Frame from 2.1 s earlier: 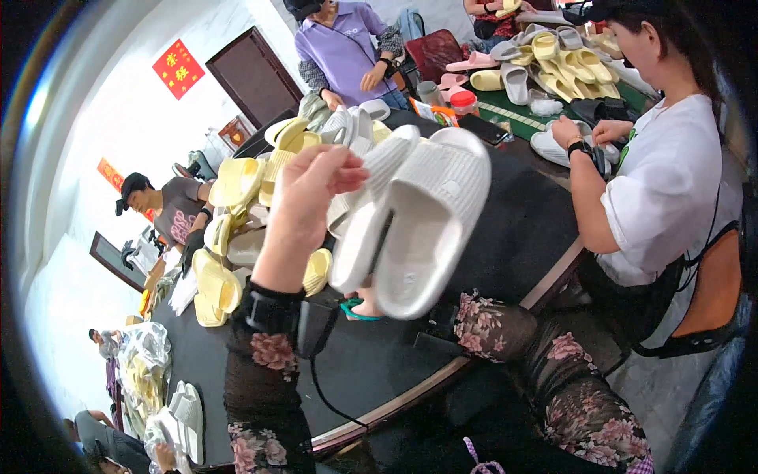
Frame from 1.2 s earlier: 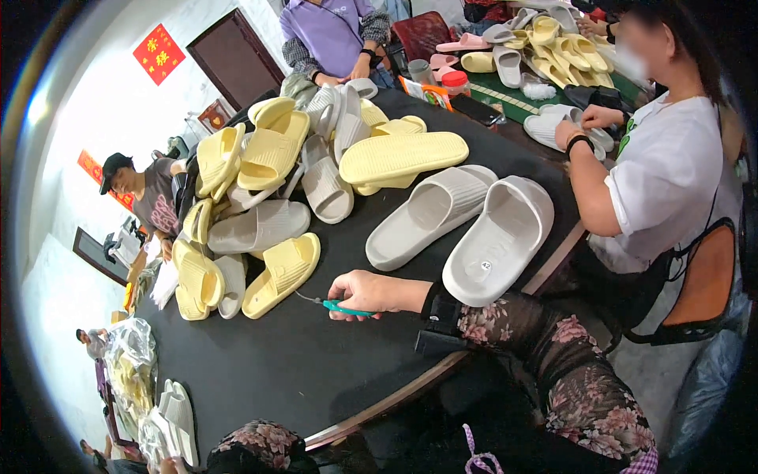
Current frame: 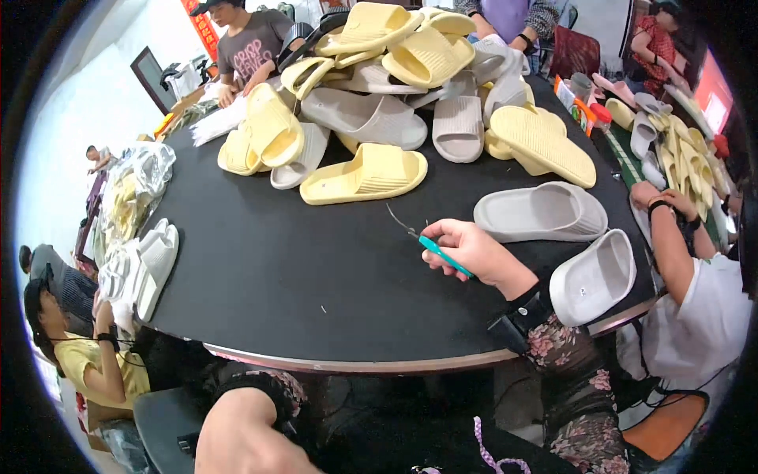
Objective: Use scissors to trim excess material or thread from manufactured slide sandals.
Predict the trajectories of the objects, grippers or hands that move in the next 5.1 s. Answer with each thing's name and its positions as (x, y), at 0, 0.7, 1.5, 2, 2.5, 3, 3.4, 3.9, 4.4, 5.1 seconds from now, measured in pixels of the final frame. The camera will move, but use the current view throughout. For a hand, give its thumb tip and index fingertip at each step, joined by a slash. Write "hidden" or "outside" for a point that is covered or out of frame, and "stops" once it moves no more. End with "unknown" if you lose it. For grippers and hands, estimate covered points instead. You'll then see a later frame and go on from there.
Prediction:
teal-handled scissors: (426, 242) (433, 244) (420, 244) (395, 325) (510, 305) (518, 295) (513, 295) (469, 251) (421, 227) (408, 260)
pair of yellow slide sandals: (270, 127) (267, 131) (254, 137) (304, 199) (305, 228) (318, 235) (347, 260) (343, 240) (326, 214) (312, 203)
left hand: outside (275, 169)/(273, 162) (246, 162)/(249, 151) (284, 288)/(284, 272) (243, 252)/(242, 232) (306, 206)/(309, 208) (336, 243)/(345, 233) (326, 244)/(333, 223) (318, 220)/(308, 199) (298, 234)/(280, 208)
right hand: (424, 254)/(423, 241) (430, 257)/(428, 244) (414, 259)/(413, 240) (395, 347)/(384, 304) (500, 323)/(510, 288) (506, 313)/(519, 280) (505, 309)/(516, 279) (457, 275)/(466, 229) (415, 249)/(421, 212) (407, 281)/(409, 247)

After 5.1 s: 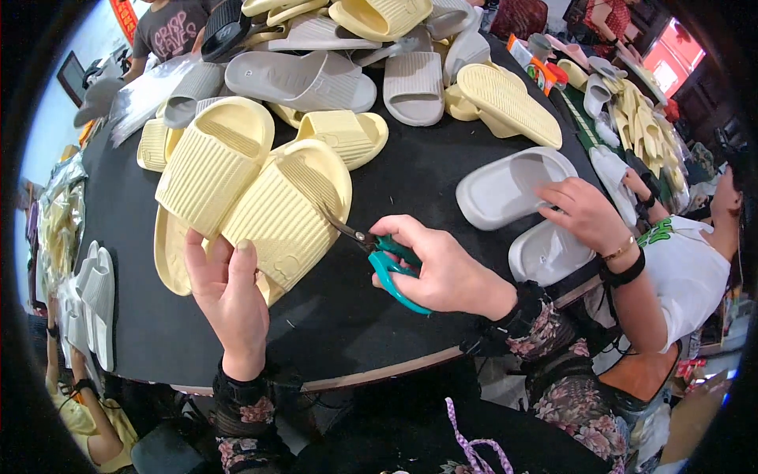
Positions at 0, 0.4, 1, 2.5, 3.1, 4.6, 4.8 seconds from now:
teal-handled scissors: (379, 251) (386, 254) (391, 242) (391, 237) (399, 227) (418, 215) (417, 216)
pair of yellow slide sandals: (249, 199) (264, 204) (269, 221) (277, 228) (296, 222) (305, 215) (305, 216)
left hand: (238, 244)/(209, 211) (262, 259)/(220, 223) (288, 263)/(241, 222) (300, 263)/(257, 217) (322, 279)/(292, 220) (330, 291)/(312, 234) (330, 291)/(312, 235)
right hand: (383, 277)/(377, 235) (388, 273)/(384, 232) (394, 269)/(388, 224) (395, 257)/(394, 215) (397, 255)/(397, 209) (404, 239)/(413, 188) (405, 241)/(412, 189)

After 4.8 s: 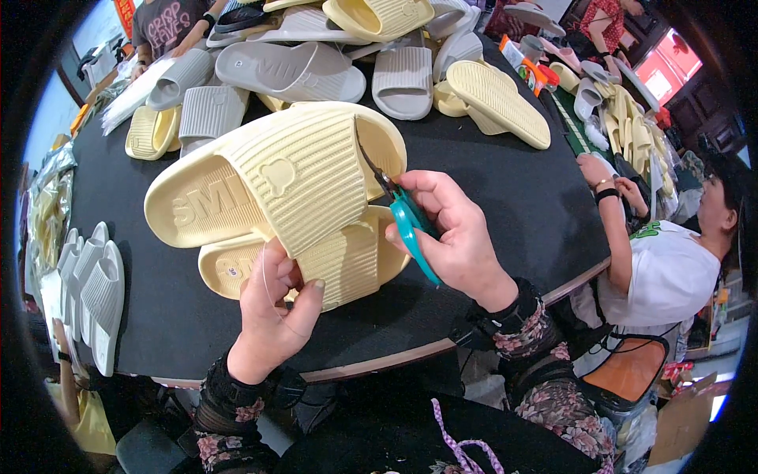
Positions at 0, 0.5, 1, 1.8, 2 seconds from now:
teal-handled scissors: (402, 206) (413, 188) (419, 181) (358, 213) hidden
pair of yellow slide sandals: (288, 204) (292, 211) (288, 209) (495, 96) (521, 155)
left hand: (312, 281)/(295, 223) (306, 270)/(281, 211) (300, 257)/(283, 193) (483, 100)/(466, 50) (491, 126)/(483, 95)
right hand: (388, 231)/(397, 180) (407, 207)/(414, 164) (412, 184)/(418, 154) (369, 225)/(370, 201) (361, 226)/(361, 203)

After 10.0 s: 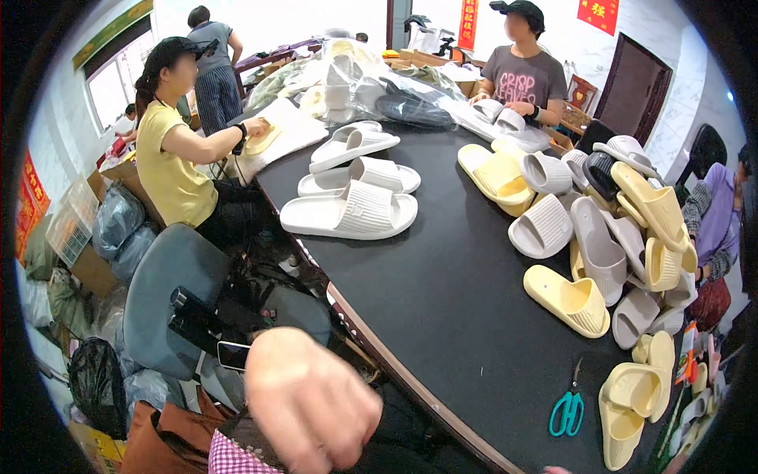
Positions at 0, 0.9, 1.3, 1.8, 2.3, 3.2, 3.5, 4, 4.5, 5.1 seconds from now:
teal-handled scissors: (568, 404) (568, 404) (568, 404) (568, 404) (575, 404) (635, 422) (620, 395) (586, 360) (610, 358) (590, 386)
pair of light gray slide sandals: (353, 200) (353, 200) (415, 243) (535, 333) (583, 388) (632, 421) (615, 412) (628, 410) (656, 412) (715, 378)
left hand: (298, 453)/(324, 463) (403, 196)/(394, 185) (411, 221)/(414, 206) (488, 299)/(491, 280) (511, 340)/(521, 321) (512, 336)/(525, 325) (502, 348)/(523, 326) (512, 360)/(537, 337) (539, 362)/(551, 330) (560, 308)/(570, 267)
right hand: outside/(545, 471) (584, 444)/(597, 428) (582, 449)/(597, 432) (571, 428)/(591, 409) (570, 421)/(591, 401) (617, 442)/(634, 388) (605, 403)/(618, 370) (575, 370)/(598, 348) (591, 368)/(609, 340) (577, 392)/(600, 364)

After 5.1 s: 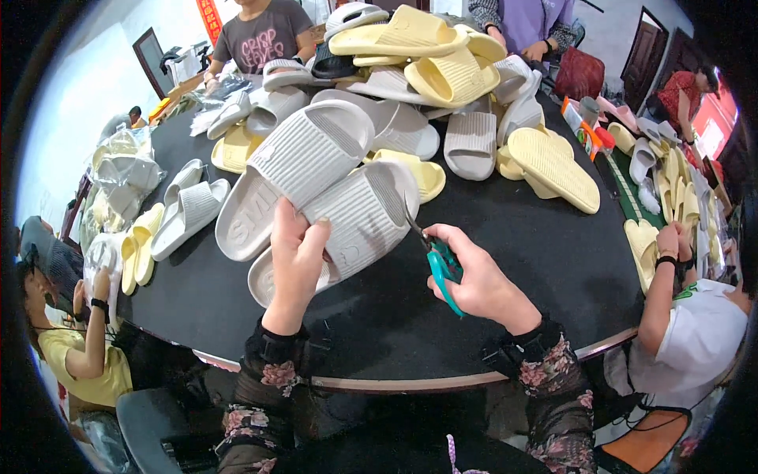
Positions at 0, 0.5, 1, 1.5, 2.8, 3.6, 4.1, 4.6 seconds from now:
teal-handled scissors: (436, 258) (432, 265) (429, 268) (432, 268) (431, 259) (436, 252) (443, 248) (451, 241)
pair of light gray slide sandals: (315, 206) (318, 205) (315, 215) (325, 217) (335, 216) (343, 219) (351, 216) (356, 215)
left hand: (321, 225)/(304, 181) (312, 229)/(297, 190) (310, 230)/(296, 194) (328, 241)/(319, 202) (341, 250)/(330, 200) (350, 261)/(348, 212) (356, 265)/(358, 216) (362, 274)/(366, 223)
right hand: (430, 274)/(430, 229) (431, 284)/(427, 241) (426, 287)/(424, 249) (429, 277)/(426, 246) (432, 272)/(436, 241) (435, 267)/(438, 233) (438, 265)/(444, 228) (445, 258)/(452, 220)

